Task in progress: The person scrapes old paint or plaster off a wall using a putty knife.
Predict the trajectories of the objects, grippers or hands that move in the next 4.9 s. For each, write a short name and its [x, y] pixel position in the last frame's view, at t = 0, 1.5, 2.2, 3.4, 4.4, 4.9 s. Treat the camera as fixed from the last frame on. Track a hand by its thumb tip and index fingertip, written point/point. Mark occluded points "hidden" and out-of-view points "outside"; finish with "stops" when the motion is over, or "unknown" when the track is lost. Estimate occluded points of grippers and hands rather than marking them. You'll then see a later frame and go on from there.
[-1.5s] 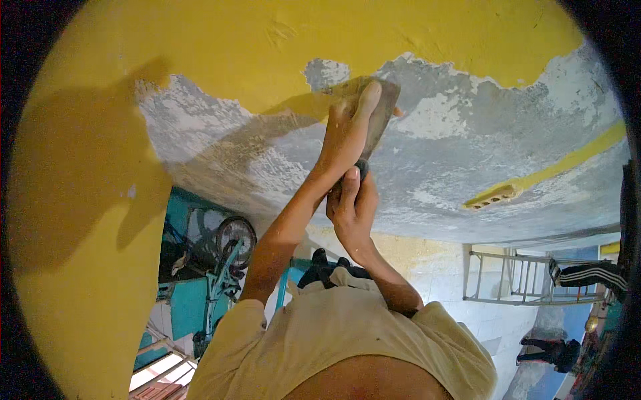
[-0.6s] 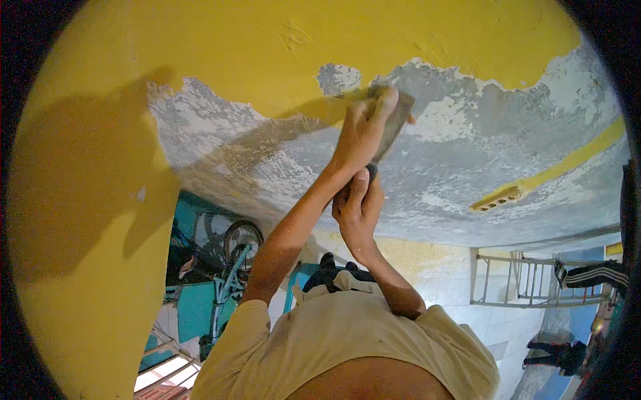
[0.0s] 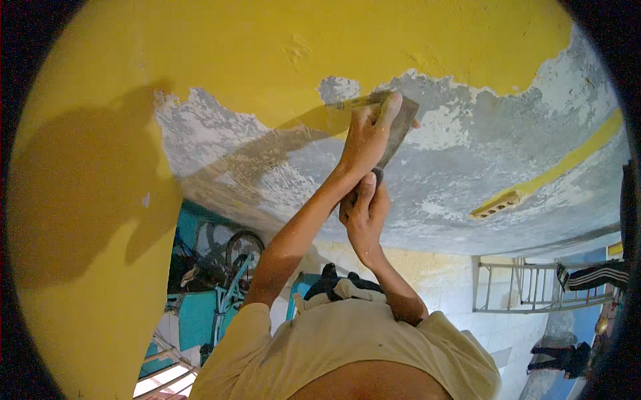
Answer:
metal putty knife with dark handle: [390, 148] [370, 184] [373, 184] [377, 180] [420, 169] [409, 153]
left hand: [401, 91]/[409, 120] [369, 146]/[378, 162] [374, 144]/[383, 165] [380, 138]/[380, 159] [399, 140]/[419, 154] [381, 127]/[411, 138]
right hand: [369, 173]/[353, 182] [354, 205]/[347, 207] [358, 203]/[348, 206] [362, 200]/[351, 203] [422, 202]/[426, 206] [416, 192]/[423, 189]

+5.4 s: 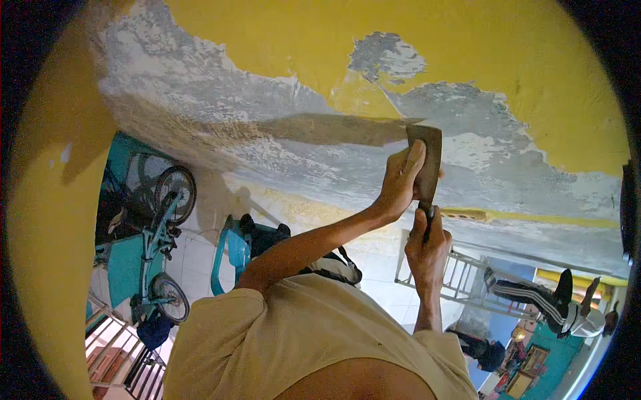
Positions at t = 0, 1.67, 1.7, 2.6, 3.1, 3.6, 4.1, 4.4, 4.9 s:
metal putty knife with dark handle: [428, 181] [414, 175] [415, 177] [411, 179] [414, 169] [418, 176] [430, 172] [433, 172] [414, 156]
left hand: [416, 140]/[427, 159] [407, 135]/[418, 160] [411, 135]/[420, 160] [409, 131]/[420, 164] [407, 121]/[421, 145] [402, 123]/[414, 155] [413, 116]/[431, 148] [410, 120]/[432, 153] [391, 107]/[418, 138]
right hand: [415, 214]/[420, 211] [401, 209]/[406, 211] [400, 211]/[404, 212] [402, 212]/[403, 215] [397, 207]/[404, 203] [401, 204]/[404, 207] [415, 206]/[422, 204] [424, 210]/[424, 209] [408, 201]/[416, 196]

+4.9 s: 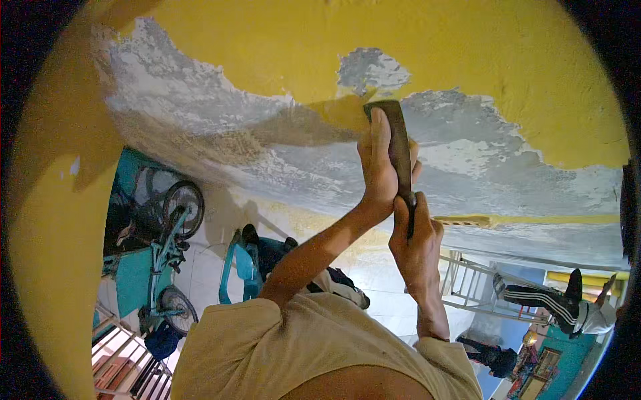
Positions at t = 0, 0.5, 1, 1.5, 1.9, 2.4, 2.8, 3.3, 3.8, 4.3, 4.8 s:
metal putty knife with dark handle: [402, 165] [418, 183] [402, 178] [417, 188] [394, 164] [410, 180] [383, 160] [403, 179] [393, 174] [394, 170] [391, 159]
left hand: [373, 118]/[404, 146] [389, 130]/[414, 157] [374, 128]/[399, 153] [399, 140]/[417, 164] [368, 115]/[391, 141] [381, 128]/[405, 155] [357, 111]/[384, 135] [373, 126]/[395, 146] [369, 121]/[391, 146] [365, 118]/[388, 139] [357, 107]/[381, 132]
right hand: [401, 210]/[408, 205] [404, 221]/[411, 219] [391, 215]/[399, 213] [406, 221]/[413, 227] [391, 208]/[403, 208] [397, 217]/[405, 212] [382, 208]/[392, 204] [394, 217]/[400, 215] [386, 214]/[389, 216] [379, 210]/[387, 210] [380, 199]/[383, 204]

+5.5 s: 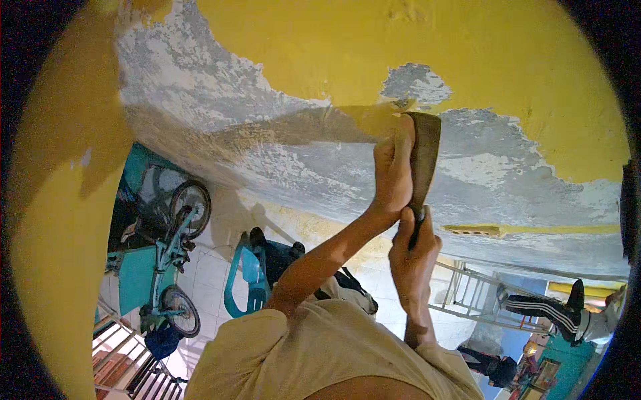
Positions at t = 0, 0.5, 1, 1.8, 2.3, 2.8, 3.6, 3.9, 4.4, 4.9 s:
metal putty knife with dark handle: [423, 178] [424, 177] [420, 170] [417, 161] [405, 169] [380, 220] [398, 233] [399, 219] [383, 215] [376, 156]
left hand: [397, 130]/[413, 150] [401, 124]/[419, 147] [396, 120]/[415, 141] [383, 105]/[406, 126] [380, 121]/[396, 134] [290, 143]/[285, 122] [372, 91]/[319, 50] [371, 97]/[328, 60] [347, 132]/[328, 105] [382, 109]/[389, 141]
right hand: [400, 216]/[406, 214] [411, 216]/[420, 217] [411, 212]/[420, 215] [408, 201]/[412, 205] [396, 208]/[405, 201] [372, 247]/[371, 251] [394, 256]/[394, 261] [395, 246]/[396, 250] [379, 242]/[378, 248] [357, 191]/[358, 193]

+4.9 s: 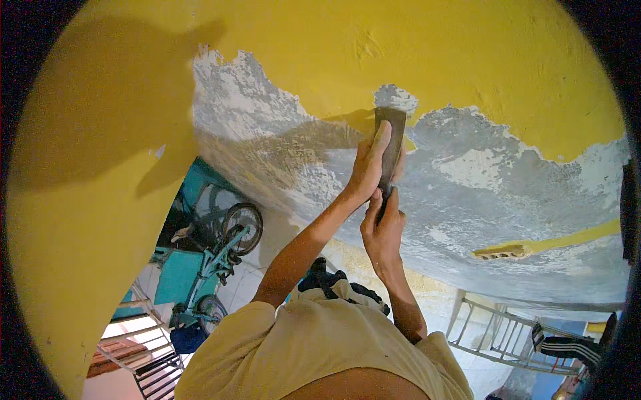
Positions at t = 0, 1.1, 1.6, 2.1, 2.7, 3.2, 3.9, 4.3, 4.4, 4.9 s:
metal putty knife with dark handle: [389, 164] [390, 162] [392, 140] [388, 156] [385, 157] [405, 229] [389, 218] [355, 200] [362, 194] [368, 183]
left hand: [387, 125]/[399, 152] [390, 120]/[403, 145] [388, 98]/[405, 128] [393, 106]/[404, 130] [390, 106]/[399, 127] [325, 117]/[335, 112] [296, 219]/[294, 210] [357, 171]/[361, 182] [372, 166]/[375, 178] [373, 153]/[378, 171]
right hand: [376, 194]/[378, 197] [367, 194]/[373, 191] [365, 181]/[373, 177] [365, 186]/[363, 187] [364, 180]/[362, 181] [390, 247]/[388, 249] [370, 237]/[366, 242] [343, 218]/[335, 224] [342, 210]/[331, 220] [350, 202]/[336, 213]

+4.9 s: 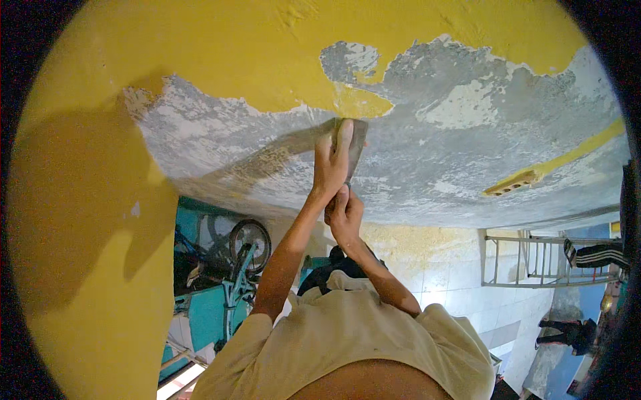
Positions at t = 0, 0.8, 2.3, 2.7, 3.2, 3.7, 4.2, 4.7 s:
metal putty knife with dark handle: [354, 161] [363, 168] [384, 166] [390, 165] [392, 167] [402, 143] [397, 164] [417, 163]
left hand: [348, 128]/[360, 145] [358, 131]/[357, 154] [388, 130]/[384, 145] [392, 127]/[397, 146] [388, 129]/[395, 152] [400, 98]/[407, 120] [395, 123]/[400, 147] [404, 127]/[406, 155]
right hand: [343, 187]/[332, 204] [356, 189]/[342, 203] [374, 188]/[356, 200] [380, 184]/[362, 192] [378, 188]/[363, 199] [386, 170]/[369, 178] [387, 187]/[370, 194] [407, 189]/[399, 197]

